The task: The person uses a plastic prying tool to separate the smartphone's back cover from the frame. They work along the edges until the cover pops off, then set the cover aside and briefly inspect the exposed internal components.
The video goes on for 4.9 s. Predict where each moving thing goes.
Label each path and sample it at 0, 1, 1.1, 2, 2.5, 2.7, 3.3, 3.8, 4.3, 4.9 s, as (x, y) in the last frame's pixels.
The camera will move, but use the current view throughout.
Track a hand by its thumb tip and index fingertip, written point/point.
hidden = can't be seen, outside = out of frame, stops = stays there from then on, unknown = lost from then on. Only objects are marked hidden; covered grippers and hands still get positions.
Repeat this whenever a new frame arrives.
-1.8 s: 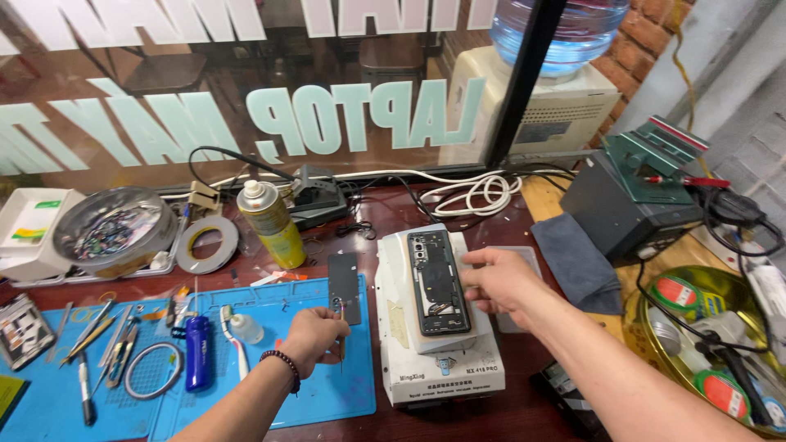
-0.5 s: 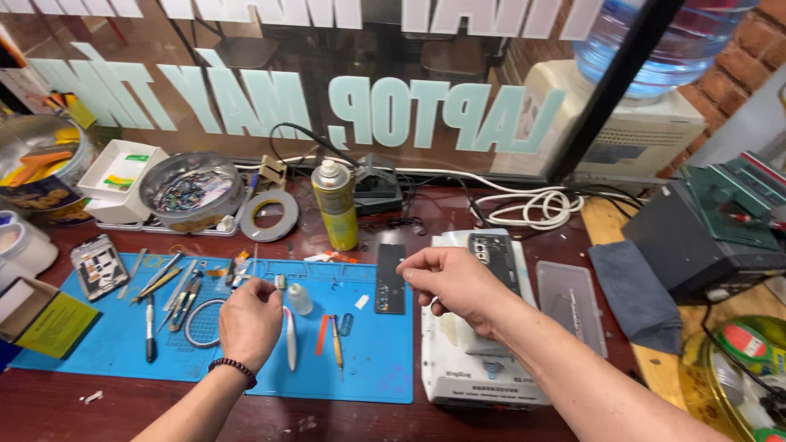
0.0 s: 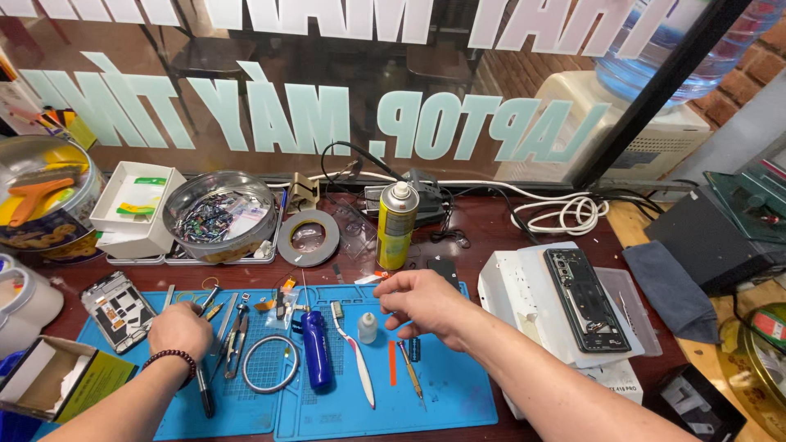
thick brass-coloured screwdriver: (210, 314) (371, 271) (399, 273) (637, 288) (651, 292) (649, 290) (652, 296) (644, 284) (640, 285) (619, 289)
left hand: (203, 320)/(203, 308) (370, 264)/(377, 264) (383, 262)/(395, 257) (515, 270)/(522, 268) (523, 278)/(519, 268) (554, 292)/(543, 270) (554, 291)/(542, 289) (477, 266)/(482, 279) (438, 306)/(434, 310) (437, 328)/(436, 307)
right hand: (384, 304)/(377, 298) (383, 279)/(383, 272) (414, 282)/(406, 282) (598, 272)/(588, 283) (601, 276)/(590, 290) (598, 272)/(585, 289) (583, 273)/(585, 300) (597, 258)/(598, 288) (600, 259)/(600, 287) (581, 266)/(585, 294)

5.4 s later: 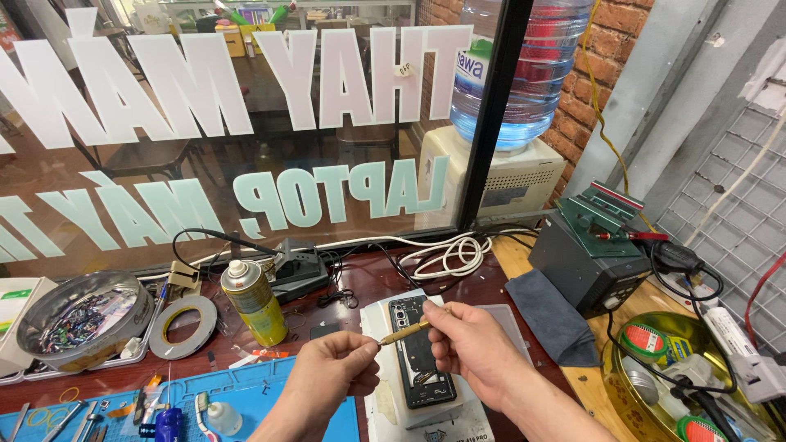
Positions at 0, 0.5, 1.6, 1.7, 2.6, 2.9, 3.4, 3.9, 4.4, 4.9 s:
thick brass-coloured screwdriver: (407, 331) (428, 337) (445, 286) (446, 286) (434, 276) (431, 276) (417, 296) (412, 293) (469, 283) (445, 278)
left hand: (373, 342)/(377, 354) (392, 355)/(394, 372) (428, 398)/(417, 339) (427, 399)/(413, 343) (429, 399)/(378, 328) (428, 401)/(379, 329) (435, 402)/(382, 329) (432, 400)/(380, 328) (432, 400)/(380, 328) (428, 404)/(403, 333)
right hand: (430, 306)/(434, 328) (445, 312)/(436, 326) (441, 279)/(446, 269) (443, 279)/(447, 271) (432, 273)/(438, 269) (438, 274)/(426, 271) (420, 306)/(408, 286) (416, 304)/(397, 288) (444, 260)/(445, 269) (440, 264)/(445, 247)

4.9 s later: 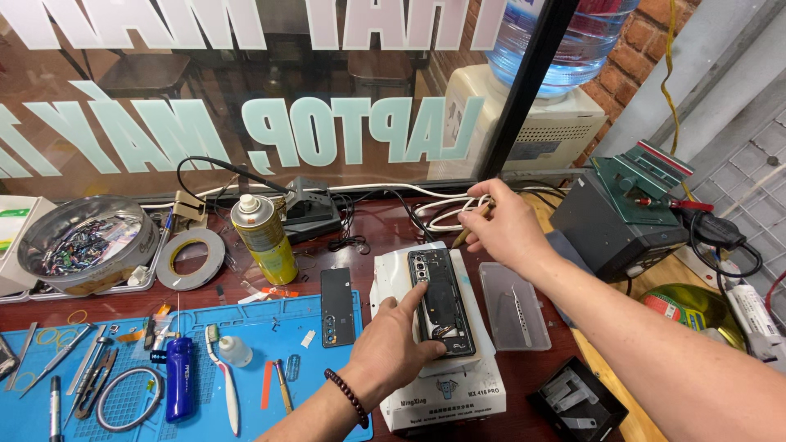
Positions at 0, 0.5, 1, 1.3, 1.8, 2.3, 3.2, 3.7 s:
thick brass-coloured screwdriver: (467, 231) (460, 234) (459, 236) (461, 233) (479, 266) (477, 276) (491, 285) (491, 287)
smartphone with exposed internals: (442, 302) (442, 302) (442, 302) (442, 302) (441, 300) (446, 301) (455, 312) (455, 312)
left hand: (440, 354)/(417, 283) (441, 355)/(423, 290) (440, 354)/(423, 290) (439, 352)/(422, 290) (416, 332)/(409, 292) (422, 331)/(418, 292) (408, 311)/(386, 277) (401, 314)/(376, 279)
right hand: (463, 215)/(470, 198) (456, 221)/(459, 209) (453, 223)/(457, 209) (455, 222)/(459, 209) (463, 268)/(465, 267) (458, 283)/(463, 283) (466, 292)/(472, 289) (466, 293)/(472, 290)

